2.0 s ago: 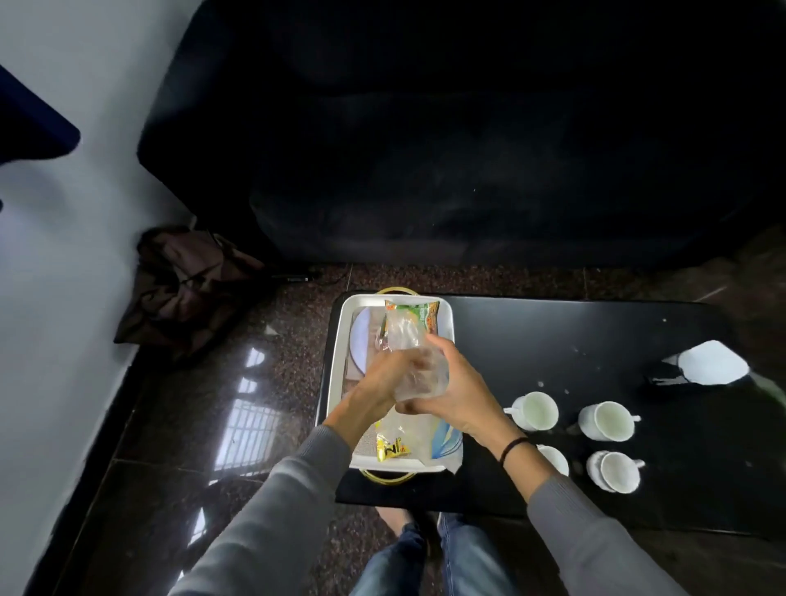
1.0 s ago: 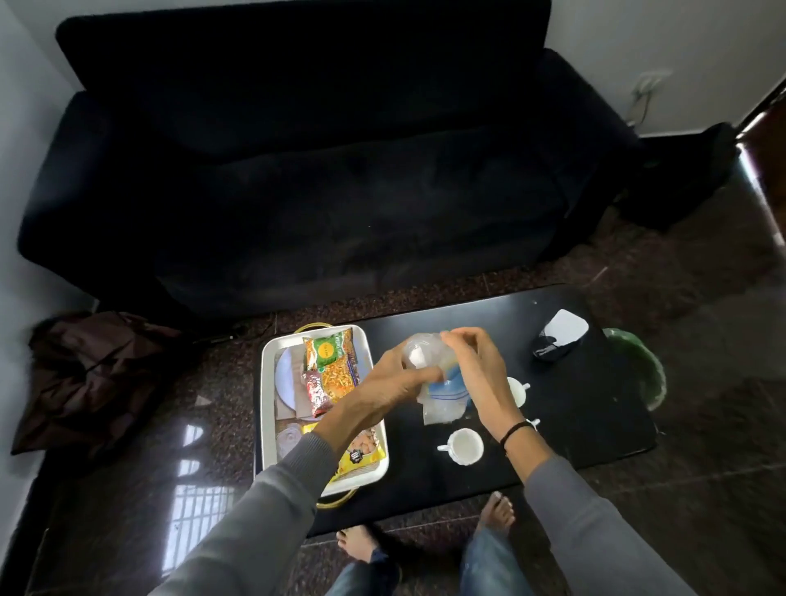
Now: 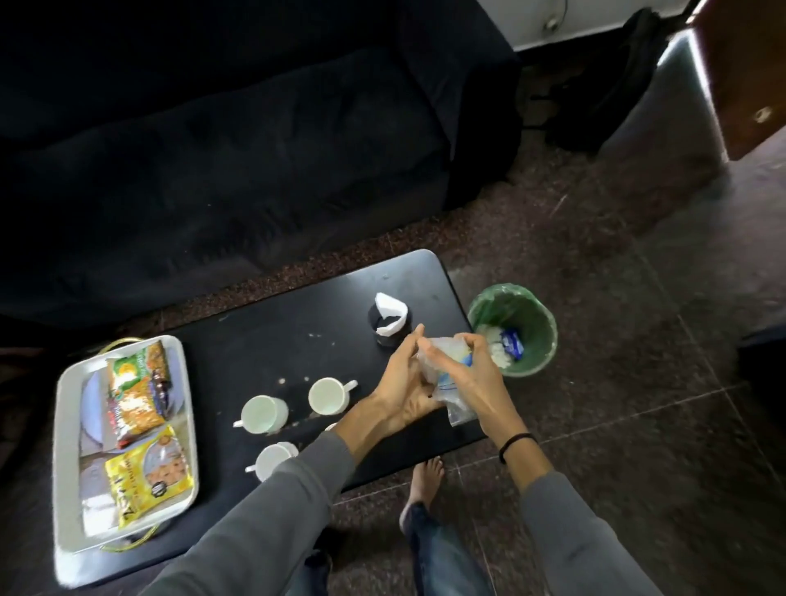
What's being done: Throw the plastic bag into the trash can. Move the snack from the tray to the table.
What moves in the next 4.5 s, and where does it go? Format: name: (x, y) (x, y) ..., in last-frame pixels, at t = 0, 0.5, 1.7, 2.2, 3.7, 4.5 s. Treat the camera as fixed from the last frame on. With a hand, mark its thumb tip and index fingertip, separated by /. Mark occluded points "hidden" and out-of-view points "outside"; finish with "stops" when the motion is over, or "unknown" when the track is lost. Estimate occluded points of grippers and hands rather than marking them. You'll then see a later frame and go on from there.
clear plastic bag with blue print: (450, 374) (505, 362) (511, 336) (511, 336) hidden hidden
yellow Zoff soya chunks packet: (149, 474) (149, 474) (149, 474) (149, 474) (129, 471) (117, 432)
left hand: (430, 327)/(466, 353) (507, 325)/(504, 326) (484, 334)/(481, 329) (364, 373)/(365, 363) (98, 468)/(109, 467) (67, 419)/(99, 411)
right hand: (423, 343)/(446, 339) (506, 329)/(527, 347) (488, 331)/(498, 331) (371, 370)/(381, 365) (145, 465)/(170, 429) (121, 428)/(146, 424)

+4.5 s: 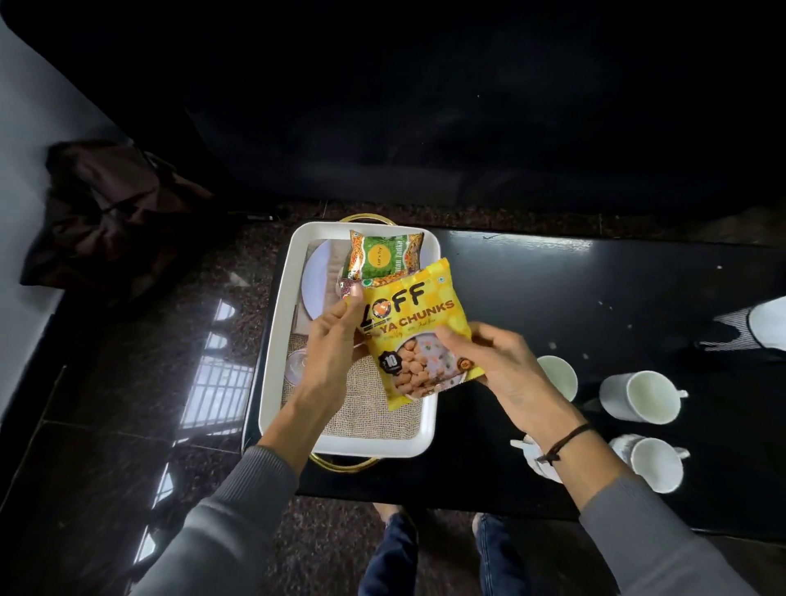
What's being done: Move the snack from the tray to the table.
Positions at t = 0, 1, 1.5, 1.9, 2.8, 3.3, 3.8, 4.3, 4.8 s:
yellow Zoff soya chunks packet: (418, 333) (507, 296) (507, 278) (501, 277) stops
maroon Haldiram's mixture packet: (359, 291) (359, 291) (359, 291) (359, 291) (379, 308) (371, 294) (429, 287) (534, 294) (578, 290)
left hand: (366, 290)/(383, 295) (498, 283)/(489, 295) (489, 265)/(472, 260) (489, 293)/(484, 264) (347, 308)/(337, 319) (362, 295)/(356, 287) (418, 272)/(393, 266) (533, 284)/(512, 278) (563, 283)/(543, 261)
right hand: (441, 332)/(438, 337) (529, 278)/(526, 281) (530, 265)/(534, 261) (514, 290)/(511, 273) (383, 298)/(408, 296) (383, 318)/(384, 299) (436, 281)/(435, 280) (542, 282)/(535, 287) (590, 284)/(594, 282)

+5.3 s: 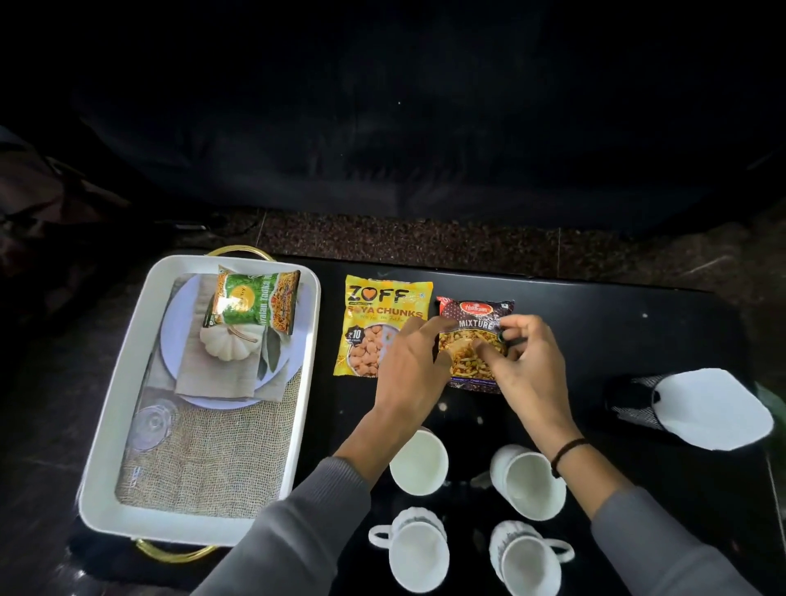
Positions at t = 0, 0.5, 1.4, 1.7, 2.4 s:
green snack packet: (252, 300) (252, 300) (213, 312) (271, 322) (545, 352)
left hand: (444, 347)/(453, 314) (302, 337)/(292, 310) (192, 296)/(203, 298) (256, 317)/(261, 287) (535, 330)/(532, 341)
right hand: (474, 341)/(498, 322) (315, 329)/(330, 313) (216, 349)/(252, 319) (244, 361)/(278, 320) (549, 341)/(557, 342)

